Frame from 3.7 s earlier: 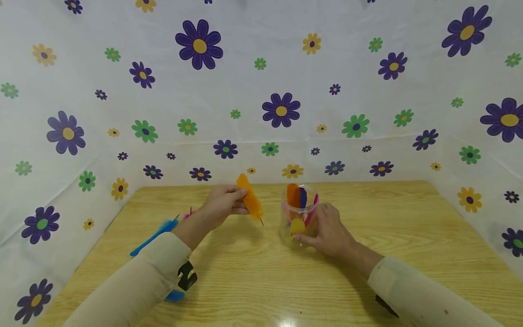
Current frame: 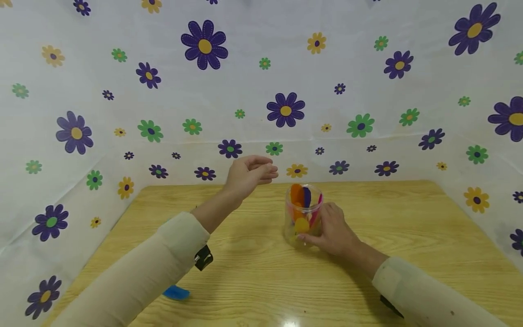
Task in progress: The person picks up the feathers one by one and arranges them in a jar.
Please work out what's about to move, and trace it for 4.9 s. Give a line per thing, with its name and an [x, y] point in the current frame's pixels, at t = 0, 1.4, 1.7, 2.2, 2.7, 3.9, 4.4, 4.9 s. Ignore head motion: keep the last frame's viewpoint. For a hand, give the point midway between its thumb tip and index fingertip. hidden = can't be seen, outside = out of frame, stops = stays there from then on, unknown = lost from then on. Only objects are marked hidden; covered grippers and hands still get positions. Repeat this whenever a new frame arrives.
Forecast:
magenta feather: [193, 237] [193, 237] [193, 237] [193, 237] [193, 237] [197, 228] [195, 225] [197, 212]
left hand: [264, 164] [211, 198] [204, 205] [189, 218] [192, 228] [203, 228] [203, 225] [201, 210]

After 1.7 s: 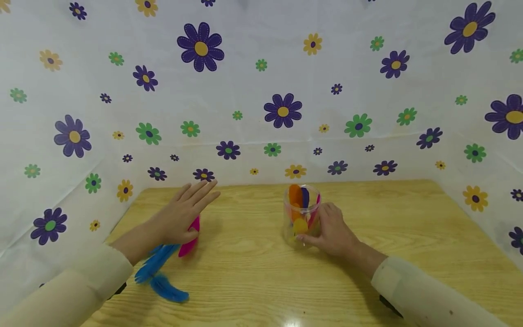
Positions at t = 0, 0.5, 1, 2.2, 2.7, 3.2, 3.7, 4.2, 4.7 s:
magenta feather: [191, 238] [191, 238] [191, 238] [197, 229] [197, 226] [197, 213] [205, 209] [206, 222] [215, 227]
left hand: [203, 207] [188, 219] [191, 230] [202, 229] [202, 227] [200, 211] [205, 205] [209, 204] [215, 206]

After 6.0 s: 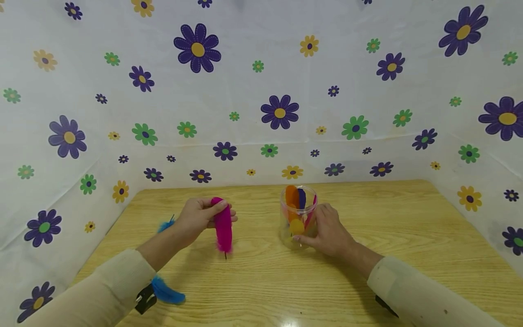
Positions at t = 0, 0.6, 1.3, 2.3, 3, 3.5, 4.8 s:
magenta feather: [223, 226] [228, 220] [235, 214] [247, 204] [269, 190] [277, 177] [293, 195]
left hand: [223, 201] [227, 195] [233, 189] [247, 176] [265, 162] [270, 144] [282, 169]

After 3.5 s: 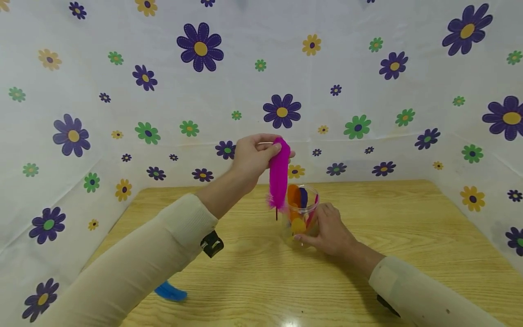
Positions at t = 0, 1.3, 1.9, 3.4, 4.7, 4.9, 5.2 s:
magenta feather: [279, 176] [295, 194] [294, 199] [293, 204] stops
left hand: [272, 143] [284, 169] [283, 172] [251, 171] [172, 207] [164, 216] [160, 237]

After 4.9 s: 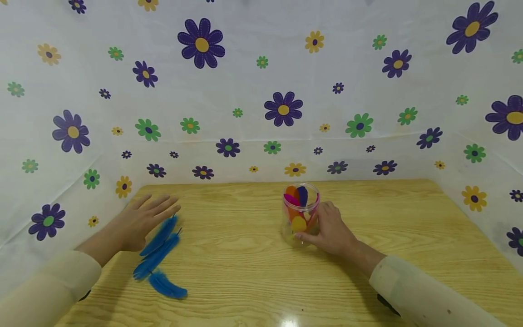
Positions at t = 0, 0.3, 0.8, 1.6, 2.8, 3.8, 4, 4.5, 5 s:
blue feather: [160, 236] [160, 236] [155, 244] [161, 237] [185, 199] [207, 211] [210, 212] [219, 213] [225, 215]
left hand: [164, 214] [161, 235] [159, 239] [163, 231] [179, 196] [200, 203] [203, 204] [210, 204] [218, 204]

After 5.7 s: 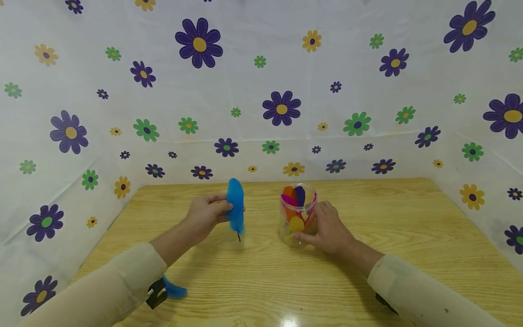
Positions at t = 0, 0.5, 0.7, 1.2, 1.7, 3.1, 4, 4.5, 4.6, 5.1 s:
blue feather: [236, 207] [249, 193] [258, 186] [273, 175] [286, 169] [309, 200] stops
left hand: [226, 198] [238, 182] [245, 176] [259, 164] [270, 157] [275, 172] [239, 188] [209, 200] [201, 204] [164, 220]

